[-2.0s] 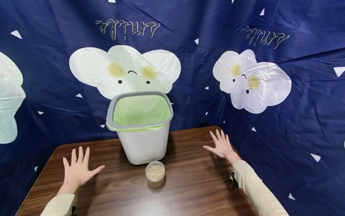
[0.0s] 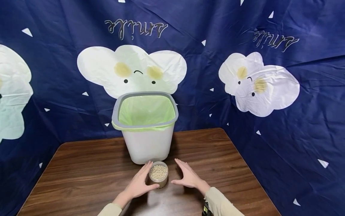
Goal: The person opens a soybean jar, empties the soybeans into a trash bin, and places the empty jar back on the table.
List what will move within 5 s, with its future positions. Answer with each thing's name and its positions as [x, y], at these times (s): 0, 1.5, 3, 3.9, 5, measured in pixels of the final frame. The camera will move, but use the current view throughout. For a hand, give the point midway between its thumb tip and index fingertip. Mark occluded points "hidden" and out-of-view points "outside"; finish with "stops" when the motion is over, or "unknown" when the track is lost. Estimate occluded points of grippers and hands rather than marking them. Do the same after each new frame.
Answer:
clear plastic jar: [158, 177] [157, 174] [161, 170] [163, 164] [164, 160]
round translucent jar lid: [158, 171] [156, 169] [158, 162] [159, 160] [161, 157]
left hand: [151, 174] [152, 171] [148, 163] [149, 161] [149, 159]
right hand: [169, 171] [153, 173] [155, 166] [157, 163] [159, 160]

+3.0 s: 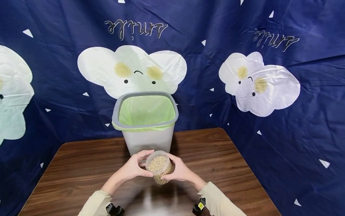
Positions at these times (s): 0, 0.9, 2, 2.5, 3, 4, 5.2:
clear plastic jar: [161, 170] [163, 164] [164, 160] [165, 159] [164, 160] [165, 159] [163, 157]
round translucent jar lid: [158, 163] [159, 160] [161, 158] [162, 156] [160, 157] [162, 154] [159, 156]
right hand: [155, 166] [157, 163] [159, 160] stops

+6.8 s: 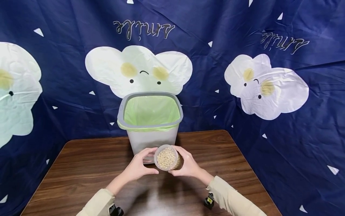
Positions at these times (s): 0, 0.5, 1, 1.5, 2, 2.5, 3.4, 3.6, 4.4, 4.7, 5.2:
clear plastic jar: [169, 158] [167, 157] [166, 160] [167, 157] [169, 157] [171, 156] [176, 157] [177, 158] [178, 158] stops
round translucent jar lid: [166, 158] [163, 156] [163, 159] [162, 155] [154, 152] [135, 154] [116, 168] [115, 172] [118, 182] stops
left hand: [154, 160] [154, 159] [153, 160] [154, 157] [146, 155] [127, 158] [108, 171] [105, 174] [109, 185] stops
right hand: [165, 160] [163, 159] [163, 161] [162, 159] [165, 158] [169, 157] [173, 158] [173, 158] [175, 159] [176, 159] [178, 158]

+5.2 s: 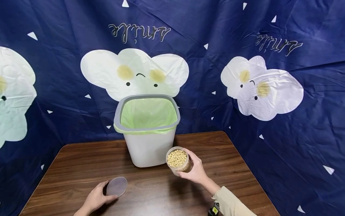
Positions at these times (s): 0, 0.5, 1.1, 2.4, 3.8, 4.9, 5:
clear plastic jar: [178, 161] [181, 160] [184, 159] [198, 112] [175, 102] stops
left hand: [107, 189] [102, 154] [111, 122] [115, 121] unknown
right hand: [176, 161] [179, 160] [181, 159] [195, 112] [173, 102] stops

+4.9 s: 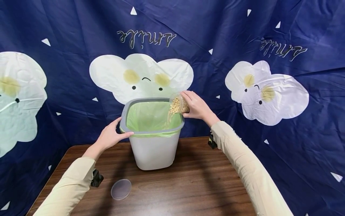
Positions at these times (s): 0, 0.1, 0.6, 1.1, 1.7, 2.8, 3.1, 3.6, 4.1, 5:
right hand: [177, 103] [177, 103] [175, 103] [175, 103] [175, 102] [172, 104] [172, 105] [171, 105] [170, 105] [170, 102]

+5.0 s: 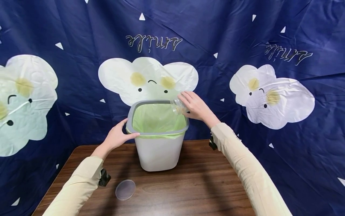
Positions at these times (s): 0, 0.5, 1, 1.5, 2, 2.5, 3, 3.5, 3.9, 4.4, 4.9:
clear plastic jar: [180, 105] [180, 107] [177, 108] [180, 108] [186, 109] [199, 111] [208, 118] [210, 130] [208, 140] [206, 158] [202, 168]
right hand: [176, 104] [176, 106] [174, 108] [177, 107] [184, 109] [197, 111] [206, 119] [208, 131] [206, 142] [203, 157] [200, 167]

